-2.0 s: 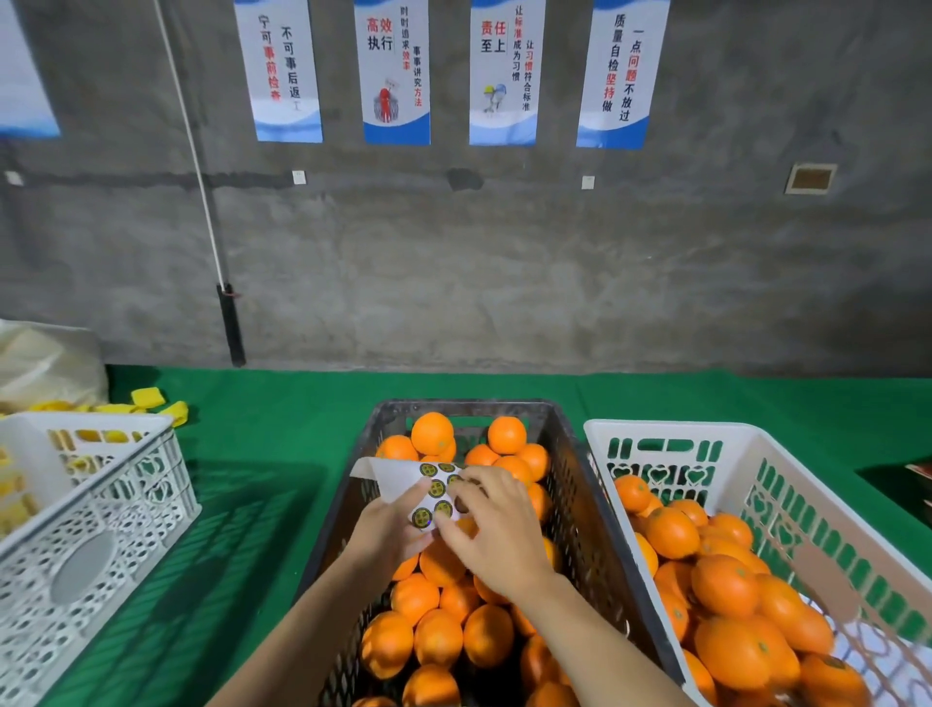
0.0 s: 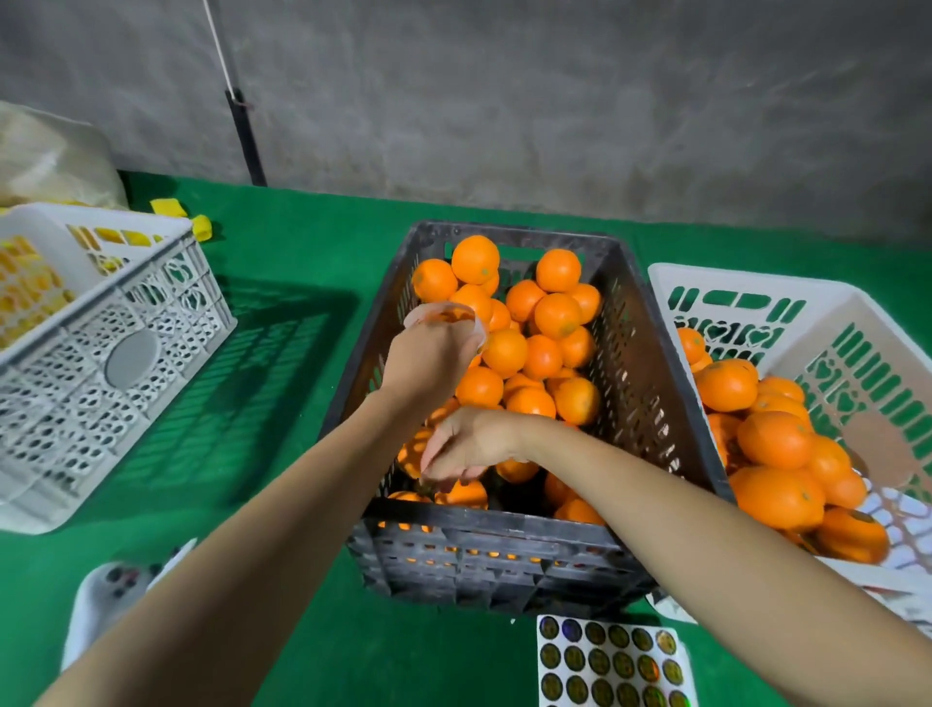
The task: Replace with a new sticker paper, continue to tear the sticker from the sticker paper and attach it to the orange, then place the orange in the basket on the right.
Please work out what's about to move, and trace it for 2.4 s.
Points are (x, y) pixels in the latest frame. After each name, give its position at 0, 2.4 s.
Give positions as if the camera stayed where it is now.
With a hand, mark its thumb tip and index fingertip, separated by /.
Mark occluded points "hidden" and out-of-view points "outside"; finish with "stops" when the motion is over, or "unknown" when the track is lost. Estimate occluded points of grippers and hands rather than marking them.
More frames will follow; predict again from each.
right hand: (439, 446)/(432, 442) (444, 430)/(453, 404)

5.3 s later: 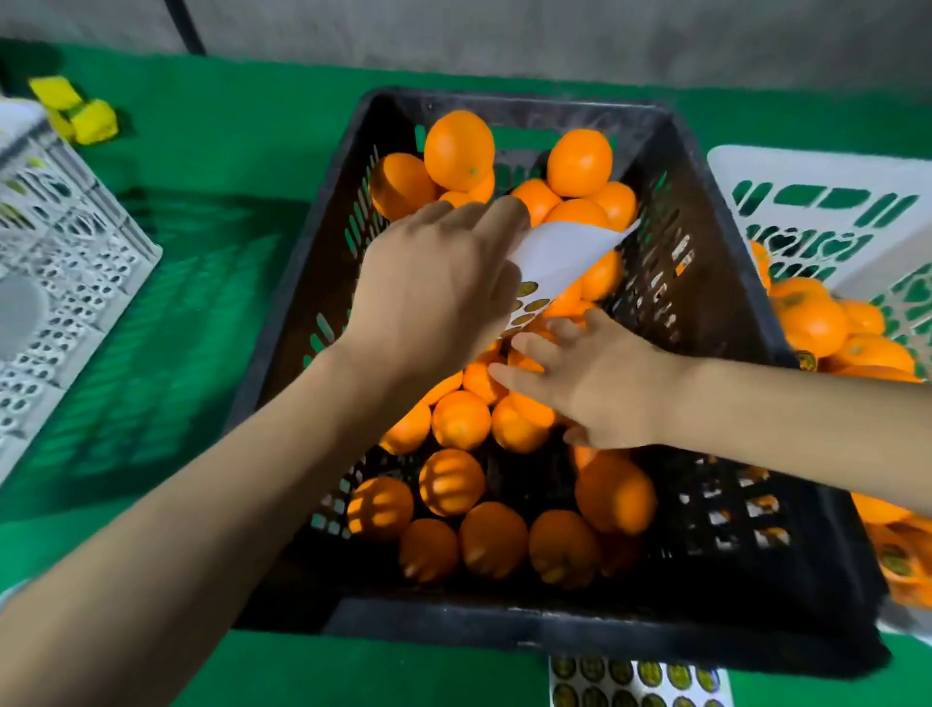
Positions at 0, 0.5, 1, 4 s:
white sticker sheet: (550, 265) (559, 266) (518, 281) (507, 178)
left hand: (487, 244)/(496, 223) (499, 263)/(502, 248) (475, 241)/(486, 221) (456, 187)/(444, 209)

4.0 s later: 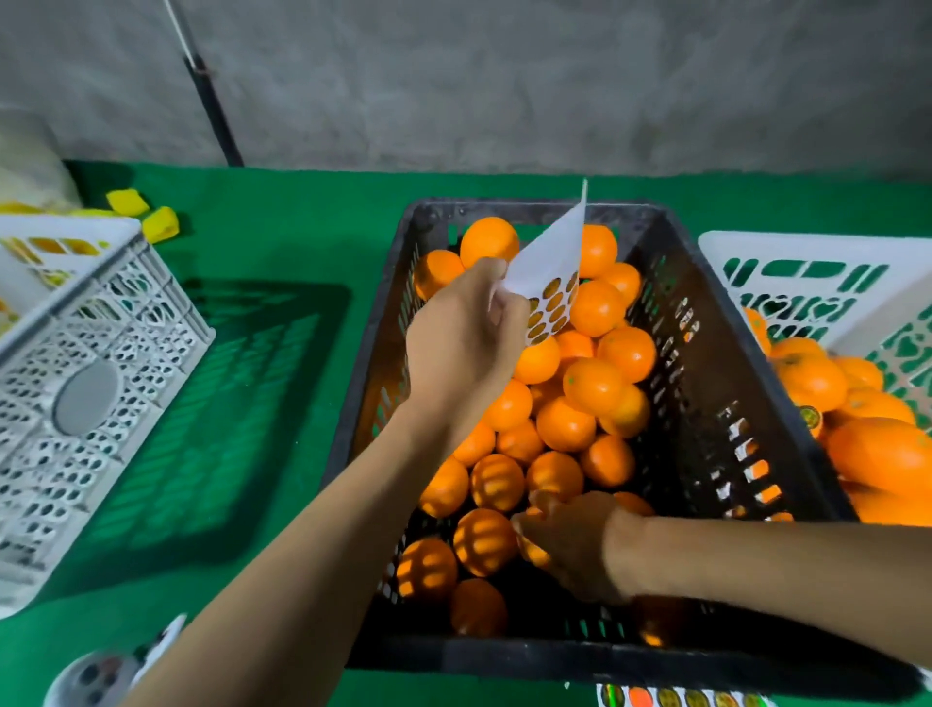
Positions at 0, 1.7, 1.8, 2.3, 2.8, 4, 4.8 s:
white sticker sheet: (545, 277) (504, 220) (458, 188) (493, 228) (507, 240) (537, 268) (534, 265)
orange: hidden (438, 523) (476, 458) (540, 254) (542, 251) hidden hidden
orange: hidden hidden hidden hidden hidden (586, 472) (565, 334)
left hand: (504, 284)/(494, 301) (457, 253)/(467, 248) (414, 249)/(424, 241) (457, 261)/(468, 265) (474, 273)/(480, 269) (495, 287)/(494, 313) (494, 285)/(500, 299)
right hand: (564, 573)/(515, 518) (488, 537)/(446, 508) (534, 531)/(479, 487) (525, 291)/(541, 209) (540, 286)/(539, 220) (611, 488)/(548, 440) (568, 363)/(568, 297)

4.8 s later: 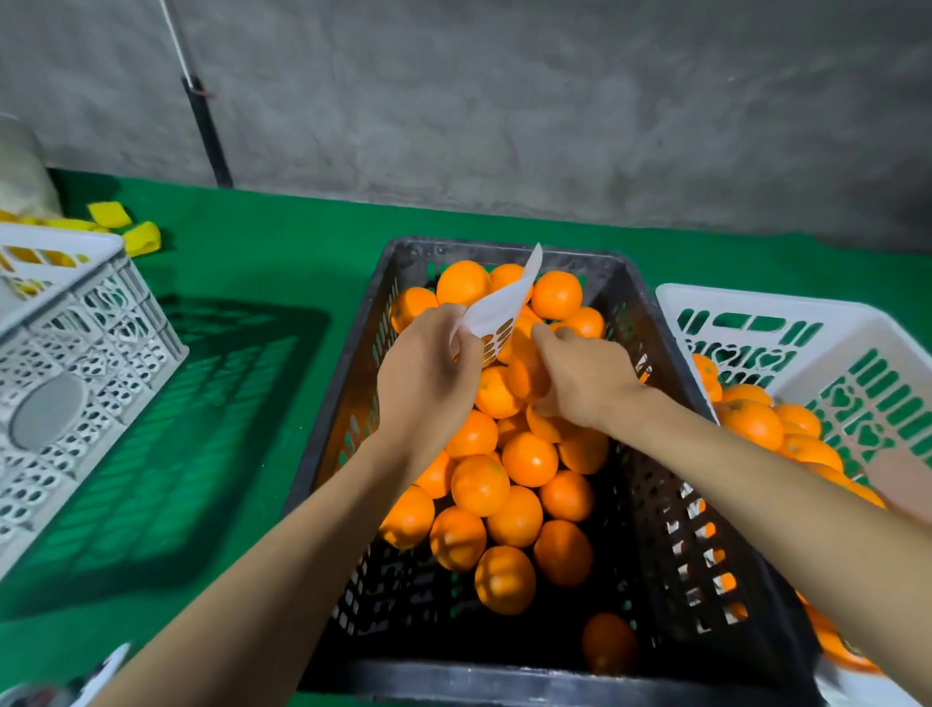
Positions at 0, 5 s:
white sticker sheet: (499, 309) (452, 279)
left hand: (463, 325)/(467, 338) (414, 303)/(423, 303)
right hand: (532, 399)/(535, 337) (497, 461)/(427, 389)

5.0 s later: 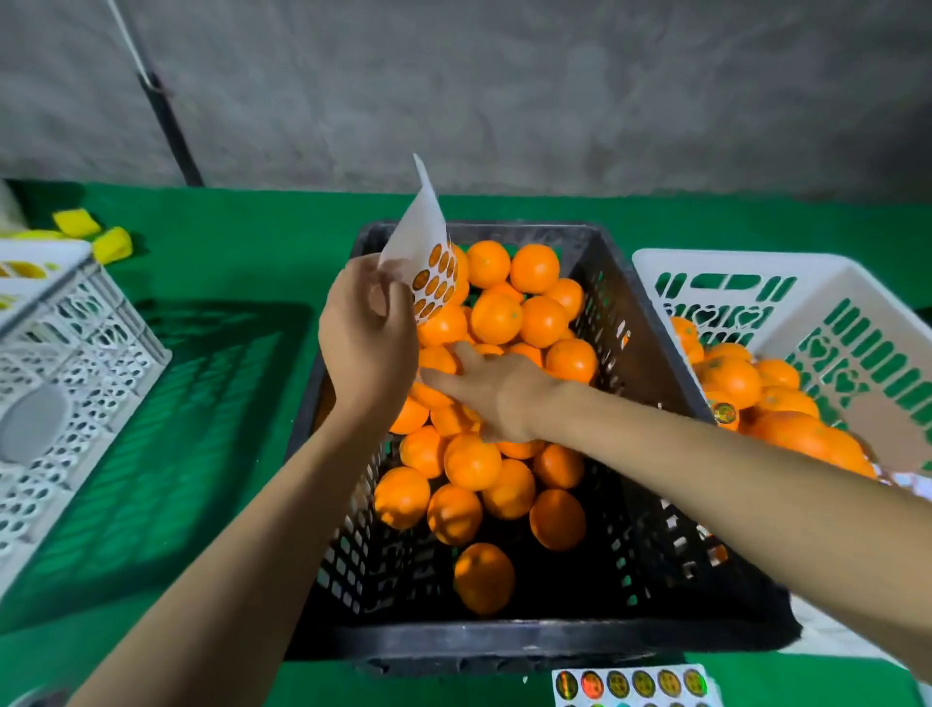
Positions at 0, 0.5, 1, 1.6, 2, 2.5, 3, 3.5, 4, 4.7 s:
white sticker sheet: (422, 255) (457, 297) (386, 321) (443, 384) (480, 363) (452, 344) (463, 298) (472, 389) (496, 442) hidden
orange: hidden hidden (441, 386) (445, 306) (435, 347) (411, 334) (445, 340) (442, 349) (457, 377) (471, 366)
left hand: (386, 283)/(396, 282) (422, 296)/(423, 296) (339, 309)/(357, 327) (424, 322)/(466, 326) (413, 292)/(461, 308) (386, 285)/(435, 297) (423, 291)/(451, 295) (419, 294)/(420, 325) (461, 309)/(450, 322) (464, 304)/(473, 330)
right hand: (484, 434)/(410, 369) (457, 454)/(418, 435) (458, 400)/(433, 363) (438, 312)/(465, 268) (535, 275)/(522, 277) (474, 375)/(476, 366) (489, 358)/(485, 375) (538, 320)/(525, 322) (481, 363)/(472, 350) (435, 411)/(468, 331)

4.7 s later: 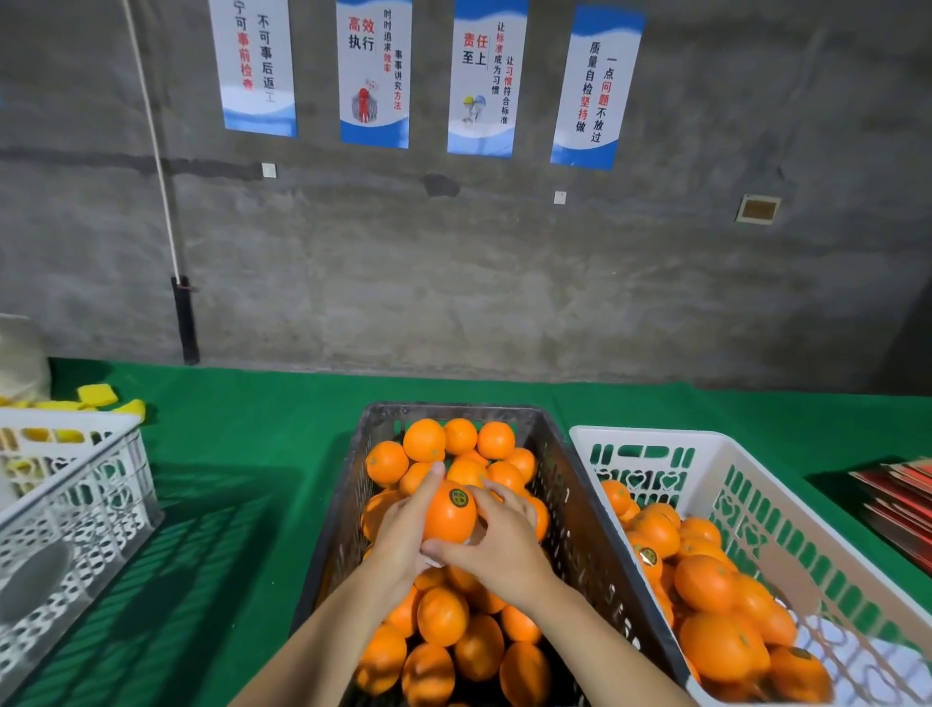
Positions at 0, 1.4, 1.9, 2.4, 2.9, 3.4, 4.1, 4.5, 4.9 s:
white sticker sheet: hidden (425, 487) (419, 477) (426, 478) (406, 486) (408, 494) (424, 504) (420, 503) (411, 500)
left hand: (446, 465)/(451, 486) (418, 476)/(417, 482) (452, 500)/(445, 489) (449, 498)/(442, 489) (411, 493)/(406, 489) (414, 494)/(383, 483) (424, 496)/(384, 479) (423, 496)/(384, 479) (416, 494)/(376, 479)
right hand: (424, 545)/(448, 486) (445, 528)/(453, 502) (467, 503)/(461, 512) (467, 509)/(460, 530) (479, 527)/(488, 548) (472, 557)/(486, 571) (469, 558)/(470, 564) (470, 576)/(475, 536) (461, 578)/(476, 537)

